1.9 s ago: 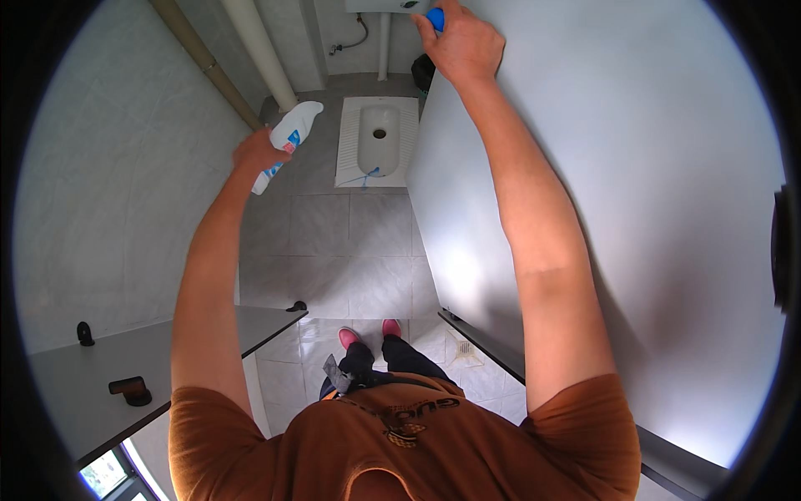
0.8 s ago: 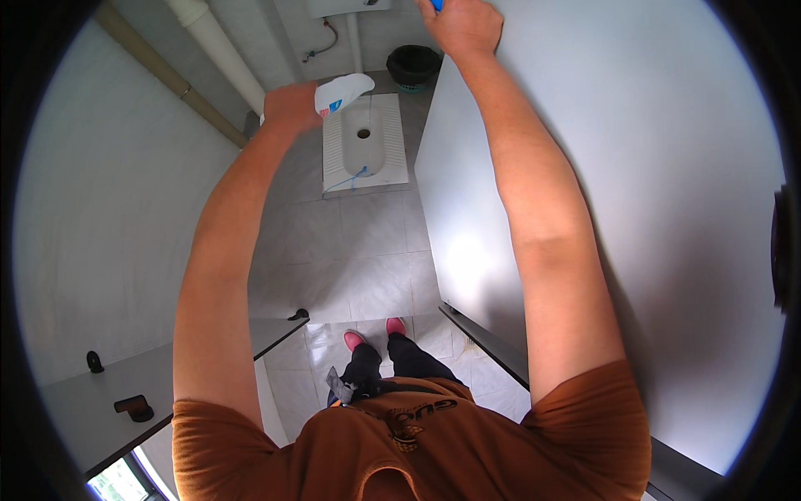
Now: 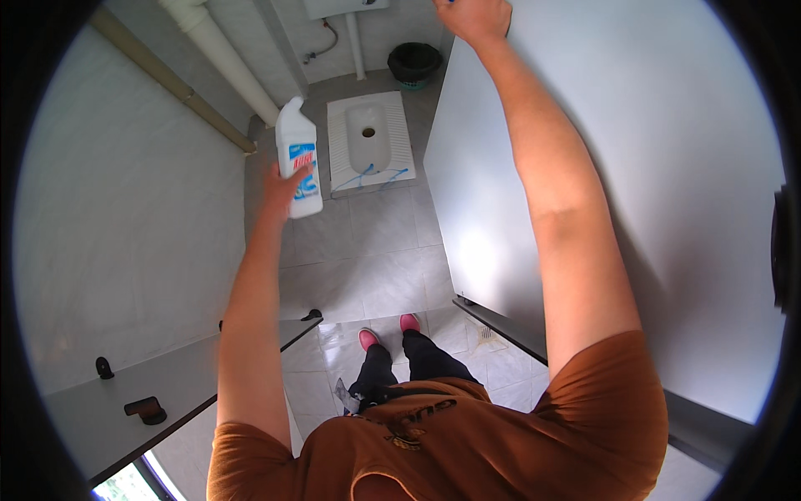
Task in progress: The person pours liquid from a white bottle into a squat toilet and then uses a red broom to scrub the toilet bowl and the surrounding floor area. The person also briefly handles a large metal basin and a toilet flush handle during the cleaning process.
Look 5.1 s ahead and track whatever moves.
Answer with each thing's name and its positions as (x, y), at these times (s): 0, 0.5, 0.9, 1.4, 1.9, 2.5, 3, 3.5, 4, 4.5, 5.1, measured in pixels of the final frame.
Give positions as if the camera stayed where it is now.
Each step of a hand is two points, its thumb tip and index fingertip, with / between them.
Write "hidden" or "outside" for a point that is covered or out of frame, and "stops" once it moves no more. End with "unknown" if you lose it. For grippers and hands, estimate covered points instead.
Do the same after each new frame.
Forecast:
white cleaner bottle: (298, 160) (332, 270) (426, 370) (543, 438) (594, 384) (612, 337) (596, 295) (576, 271) (574, 258) (598, 200) (580, 224)
blue bottle cap: (417, 105) (397, 239) (497, 387) (590, 458) (661, 419) (699, 301) (689, 172) (689, 139) hidden hidden hidden
grey stall door: (613, 175) (642, 408) (642, 408) (642, 408) (642, 408) (642, 408) hidden hidden hidden hidden hidden
grey stall door: hidden hidden hidden (691, 274) (691, 274) (730, 237) (730, 209) (725, 218) (723, 271) (725, 301) (728, 293)
left hand: (310, 166)/(299, 164) (343, 291)/(329, 266) (414, 394)/(422, 361) (527, 452)/(544, 431) (586, 404)/(593, 379) (611, 358)/(608, 333) (605, 308)/(589, 299) (586, 286)/(569, 281) (579, 270)/(565, 258) (599, 217)/(587, 197) (584, 239)/(570, 221)
right hand: outside (382, 231)/(381, 228) (495, 390)/(496, 376) (586, 459)/(592, 449) (657, 418)/(665, 408) (693, 309)/(703, 298) (687, 183)/(689, 166) (686, 144)/(691, 135) (702, 179)/(708, 175) (706, 205)/(713, 201) (703, 189)/(709, 184)

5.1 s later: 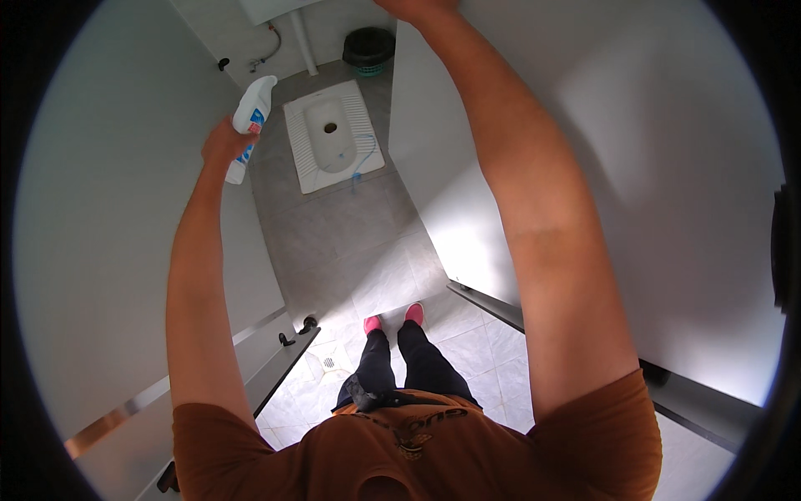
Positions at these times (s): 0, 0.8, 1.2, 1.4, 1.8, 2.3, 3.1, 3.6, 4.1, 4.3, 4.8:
white cleaner bottle: (250, 124) (338, 270) (446, 349) (493, 381) (565, 368) (597, 328) (591, 308) (566, 250) (532, 165) (533, 126) (547, 66)
blue bottle cap: hidden (434, 330) (558, 387) (588, 414) (630, 409) (681, 346) (700, 259) (671, 122) (653, 56) stops
grey stall door: (601, 175) (607, 407) (607, 407) (607, 407) (607, 407) (607, 407) hidden hidden hidden hidden hidden
grey stall door: (668, 277) (668, 277) (668, 277) (668, 277) (668, 277) (668, 277) (696, 184) (695, 146) (693, 126) stops
left hand: (256, 138)/(237, 124) (350, 289)/(339, 269) (441, 372)/(446, 341) (487, 403)/(495, 370) (561, 389)/(567, 358) (596, 348)/(596, 319) (602, 324)/(585, 306) (579, 260)/(562, 250) (543, 171)/(524, 166) (543, 136)/(521, 125) (554, 78)/(536, 64)
right hand: outside (423, 338)/(430, 322) (571, 385)/(556, 385) (600, 410)/(587, 411) (637, 407)/(630, 406) (685, 348)/(680, 338) (699, 268)/(702, 254) (672, 132)/(669, 119) (652, 58)/(653, 53) (651, 53)/(652, 48) (653, 51)/(655, 49)

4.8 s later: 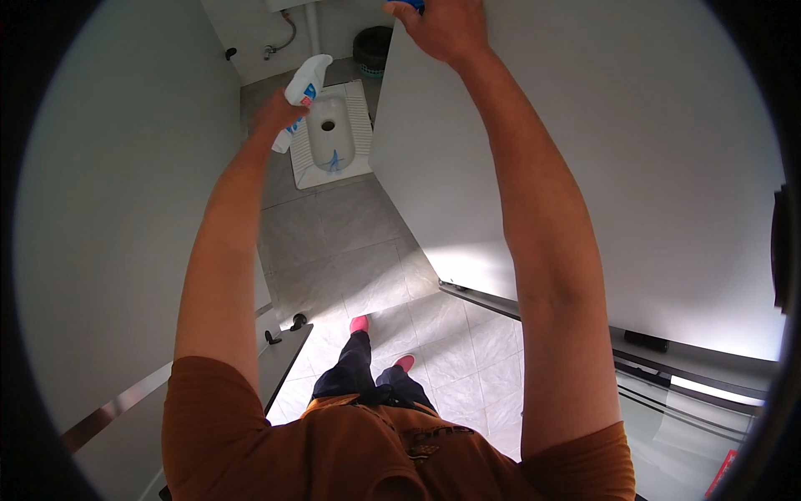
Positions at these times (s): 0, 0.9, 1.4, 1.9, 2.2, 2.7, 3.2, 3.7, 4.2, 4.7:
white cleaner bottle: (302, 98) (233, 121) (218, 88) (286, 210) (360, 293) (499, 358) (558, 333) (575, 296) (572, 265) (558, 223)
blue bottle cap: (411, 4) (398, 7) (413, 9) (430, 45) (445, 339) (557, 403) (691, 314) (680, 272) (675, 189) (654, 111)
grey stall door: (595, 163) (600, 174) (599, 178) (596, 207) (596, 207) (596, 207) (596, 207) hidden hidden hidden
grey stall door: (566, 306) (566, 306) (566, 306) (566, 306) (566, 306) (566, 306) (566, 306) (653, 155) (672, 170) (678, 166)
left hand: (306, 113)/(290, 98) (234, 136)/(220, 124) (221, 100)/(206, 91) (296, 222)/(288, 208) (362, 314)/(363, 294) (493, 379)/(500, 352) (554, 352)/(557, 327) (576, 317)/(571, 290) (581, 277)/(567, 266) (568, 236)/(553, 229)
right hand: (399, 5)/outside (391, 8)/outside (396, 5)/outside (407, 57)/(422, 31) (437, 346)/(439, 331) (553, 403)/(555, 398) (685, 318)/(693, 309) (678, 281)/(682, 268) (672, 199)/(675, 188) (653, 118)/(651, 105)

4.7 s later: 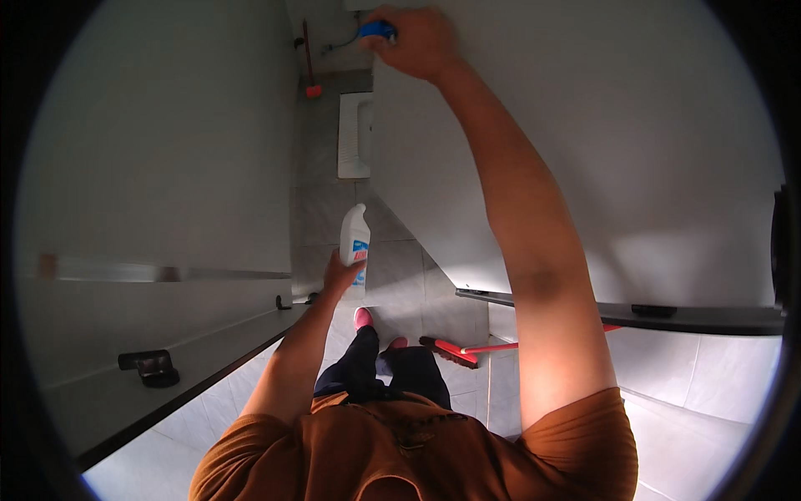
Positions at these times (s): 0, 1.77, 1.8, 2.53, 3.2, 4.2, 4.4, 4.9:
white cleaner bottle: (354, 244) (408, 246) (416, 253) (490, 449) (554, 471) (660, 406) (667, 402) (694, 351)
blue bottle cap: (377, 31) (473, 230) (482, 250) (527, 484) (581, 499) (679, 415) (680, 405) (712, 357)
grey stall door: (576, 163) (628, 207) (628, 207) hidden hidden hidden hidden hidden
grey split doorway curtain: (682, 451) (682, 451) (682, 451) (682, 451) (682, 451) (719, 408) (705, 410) (734, 359)
left hand: (364, 264)/(350, 251) (408, 272)/(408, 244) (415, 279)/(417, 250) (467, 458)/(493, 444) (541, 477)/(556, 466) (656, 418)/(660, 400) (668, 407)/(669, 393) (697, 355)/(691, 349)
right hand: (363, 44)/(369, 25) (464, 238)/(478, 214) (473, 257)/(488, 234) (515, 486)/(532, 482) outside/(587, 496) (675, 419)/(683, 413) (681, 403)/(684, 397) (709, 360)/(715, 352)

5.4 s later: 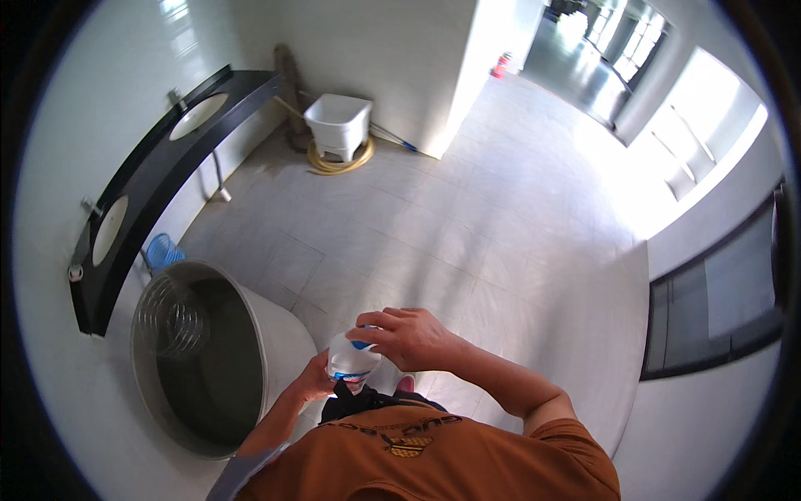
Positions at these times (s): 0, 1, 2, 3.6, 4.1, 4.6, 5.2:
white cleaner bottle: (353, 358) (272, 149) (220, 67) hidden hidden hidden (205, 104)
blue bottle cap: (362, 341) (259, 90) (216, 53) hidden hidden hidden (203, 82)
left hand: (358, 387)/(358, 352) (279, 162)/(269, 152) (227, 90)/(220, 90) (387, 205)/(383, 209) (561, 327)/(541, 332) outside (238, 467)/(231, 455)
right hand: (370, 358)/(352, 334) (271, 118)/(272, 111) (307, 131)/(311, 130) (370, 302)/(377, 311) (326, 348)/(327, 354) (311, 448)/(312, 448) (234, 351)/(237, 357)

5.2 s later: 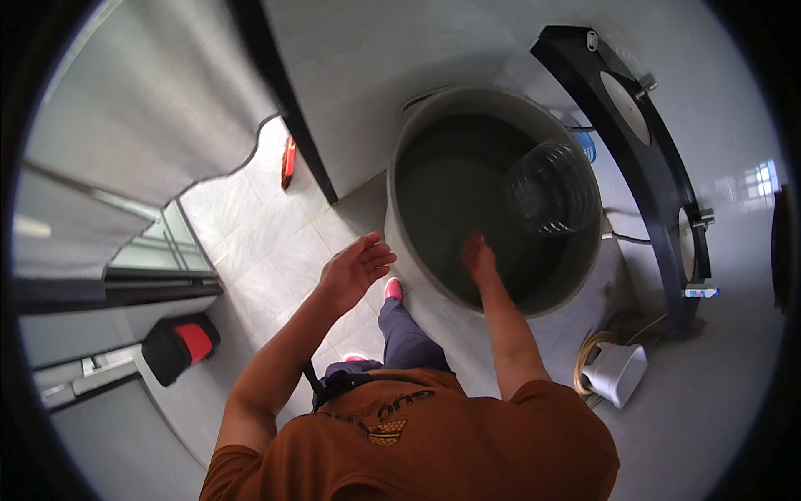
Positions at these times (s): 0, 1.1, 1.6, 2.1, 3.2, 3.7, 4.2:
red broom: (289, 160) (289, 160) (289, 160) (289, 160) (355, 120) (323, 91) (288, 57)
grey split doorway curtain: (131, 150) (131, 150) (131, 150) outside (163, 24) stops
left hand: (358, 239)/(377, 236) (449, 146)/(456, 159) (181, 199)/(173, 189) (183, 170)/(188, 156) (186, 60)/(192, 57) outside outside
right hand: (477, 236)/(469, 234) (445, 150)/(449, 144) (289, 200)/(280, 181) (172, 78)/(176, 59) (349, 53)/(362, 59) (262, 11)/(257, 18) outside

